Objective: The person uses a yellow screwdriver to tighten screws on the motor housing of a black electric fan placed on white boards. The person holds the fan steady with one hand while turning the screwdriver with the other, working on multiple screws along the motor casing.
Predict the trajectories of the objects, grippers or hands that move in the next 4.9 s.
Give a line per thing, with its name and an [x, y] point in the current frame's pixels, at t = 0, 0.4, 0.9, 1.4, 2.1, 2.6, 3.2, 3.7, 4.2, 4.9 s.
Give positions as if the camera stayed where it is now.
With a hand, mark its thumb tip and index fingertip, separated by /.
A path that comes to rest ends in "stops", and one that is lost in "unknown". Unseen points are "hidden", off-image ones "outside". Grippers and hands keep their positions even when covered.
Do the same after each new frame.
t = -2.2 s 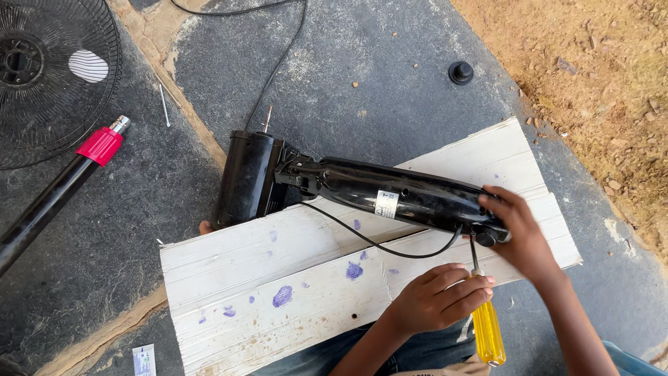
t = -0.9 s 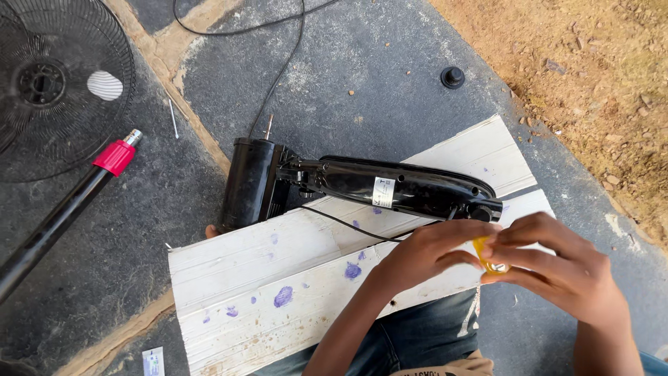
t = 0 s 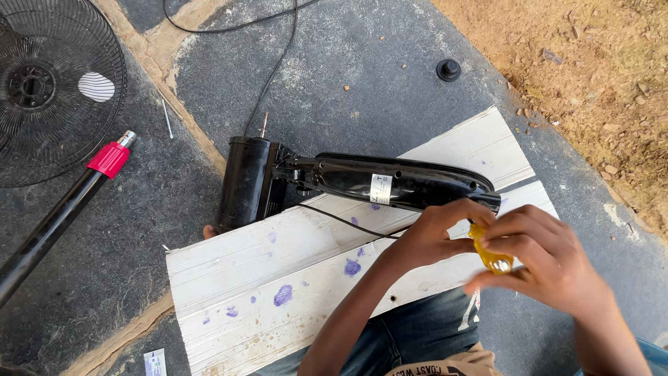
yellow-handled screwdriver: [490, 249] [479, 246] [502, 235] [497, 230] [499, 233] [490, 232] [484, 228] [487, 219] [490, 226] [495, 216]
left hand: [484, 252]/[491, 224] [469, 248]/[488, 226] [455, 218]/[473, 180] [453, 207]/[473, 175] [454, 211]/[474, 175] [454, 211]/[473, 175] [452, 203]/[473, 175] [455, 212]/[473, 176] stops
right hand: [472, 285]/[479, 242] [484, 271]/[460, 238] [514, 267]/[520, 238] [506, 261]/[509, 232] [509, 263]/[512, 234] [498, 266]/[504, 236] [489, 252]/[467, 208] [470, 232]/[490, 213] [486, 246]/[468, 214] [482, 251]/[482, 219]

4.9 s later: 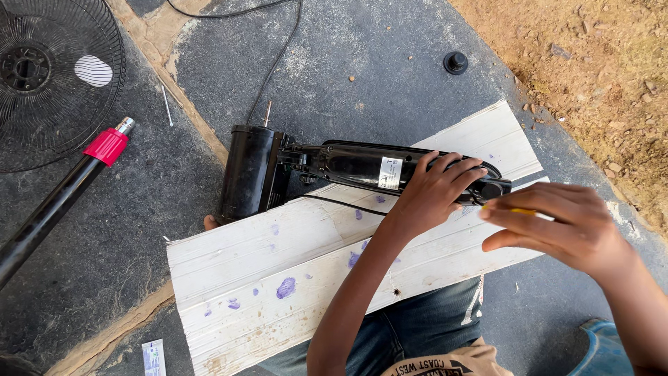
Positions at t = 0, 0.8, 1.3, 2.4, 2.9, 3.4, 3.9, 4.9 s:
yellow-handled screwdriver: [509, 213] [501, 215] [500, 224] [512, 220] [496, 233] [503, 226] [494, 239] [488, 239]
right hand: [494, 248]/[496, 215] [482, 249]/[504, 223] [525, 239]/[482, 226] [497, 240]/[518, 213] [498, 274]/[477, 247] [510, 259]/[485, 220] [484, 257]/[497, 233] [484, 268]/[483, 238]

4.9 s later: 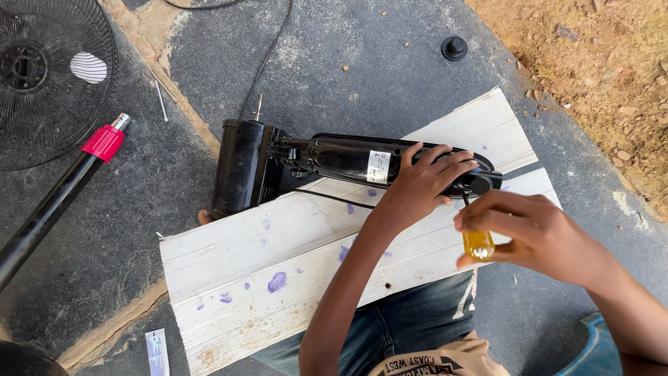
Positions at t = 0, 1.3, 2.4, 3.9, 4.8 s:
yellow-handled screwdriver: [475, 234] [488, 224] [500, 231] [494, 226] [481, 226]
left hand: [451, 206]/[474, 163] [465, 213]/[479, 178] [472, 215]/[478, 198] [467, 210]/[474, 197] [467, 220]/[473, 202]
right hand: [469, 263]/[469, 232] [469, 258]/[463, 218] [513, 226]/[484, 243] [486, 195]/[494, 242] [468, 232]/[493, 256]

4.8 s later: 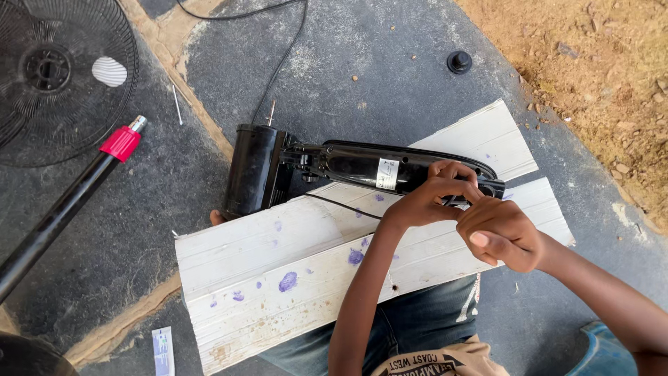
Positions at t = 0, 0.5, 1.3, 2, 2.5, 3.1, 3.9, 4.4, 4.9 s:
yellow-handled screwdriver: [488, 228] [489, 226] [477, 231] [459, 189] [379, 147] [350, 151] [347, 150] [314, 149] [310, 144]
left hand: [472, 225]/[479, 208] [475, 222]/[485, 203] [389, 183]/[390, 162] [337, 185]/[318, 137] [338, 181]/[326, 141] stops
right hand: [476, 233]/[500, 257] [495, 226]/[505, 255] [478, 256]/[490, 275] [561, 154]/[545, 179] [463, 127]/[427, 148] [413, 130]/[388, 156] [409, 130]/[383, 160] [351, 120]/[354, 157] [329, 119]/[342, 156]

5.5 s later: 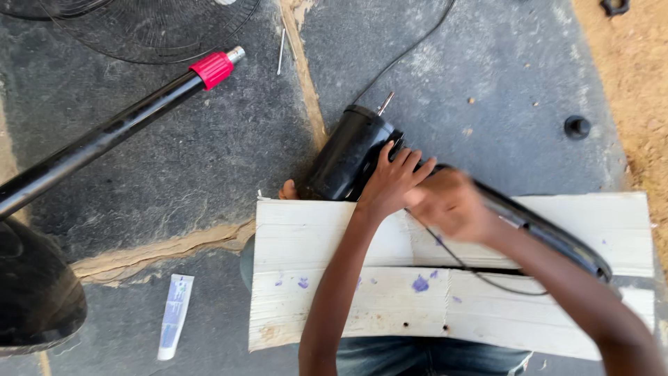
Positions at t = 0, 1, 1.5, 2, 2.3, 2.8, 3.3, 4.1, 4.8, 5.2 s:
yellow-handled screwdriver: hidden [471, 169] [481, 147] [439, 170] [482, 166] [482, 186] [493, 185] [469, 218] [483, 190] [486, 191]
black fan motor and housing assembly: [464, 194] [461, 201] [464, 200] [457, 212] [464, 206] [456, 208] [460, 206] [455, 207] [463, 206] [465, 207]
left hand: [420, 193]/[431, 157] [419, 198]/[437, 151] [429, 205]/[441, 152] [437, 184]/[435, 175] [439, 187]/[429, 161] [437, 187]/[427, 163] [438, 186]/[428, 163] [440, 184]/[430, 160] stops
right hand: [424, 186]/[432, 208] [505, 132]/[498, 162] [479, 157]/[477, 158] [433, 156]/[432, 174] [511, 130]/[492, 163] [496, 153]/[484, 187] [493, 158]/[481, 195] [474, 185]/[470, 212] [540, 174]/[523, 211] [537, 173]/[515, 210]

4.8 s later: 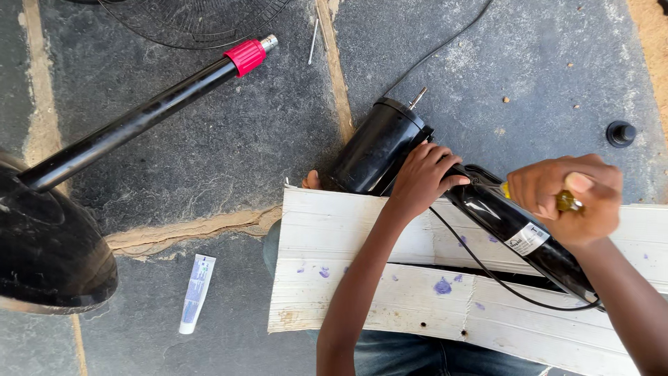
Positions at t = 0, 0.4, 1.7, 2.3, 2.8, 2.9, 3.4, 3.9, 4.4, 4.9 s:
yellow-handled screwdriver: [514, 191] [518, 192] [532, 206] [532, 218] [528, 220] [528, 218] [504, 226] [482, 201] [482, 193] [481, 176]
left hand: [468, 183]/[457, 159] [469, 183]/[458, 159] [470, 184]/[457, 160] [469, 184]/[457, 160] [470, 185]/[457, 160] [470, 185]/[458, 160] [472, 183]/[460, 158] [481, 205]/[484, 175] [472, 202]/[480, 177] [470, 190]/[482, 167]
right hand: [578, 177]/[556, 215] [576, 175]/[547, 213] [573, 202]/[512, 221] [542, 197]/[524, 225] [537, 197]/[520, 226] [537, 196]/[519, 226] [512, 204]/[497, 228] [484, 218]/[454, 191] [468, 217]/[489, 185] [488, 200]/[465, 173]

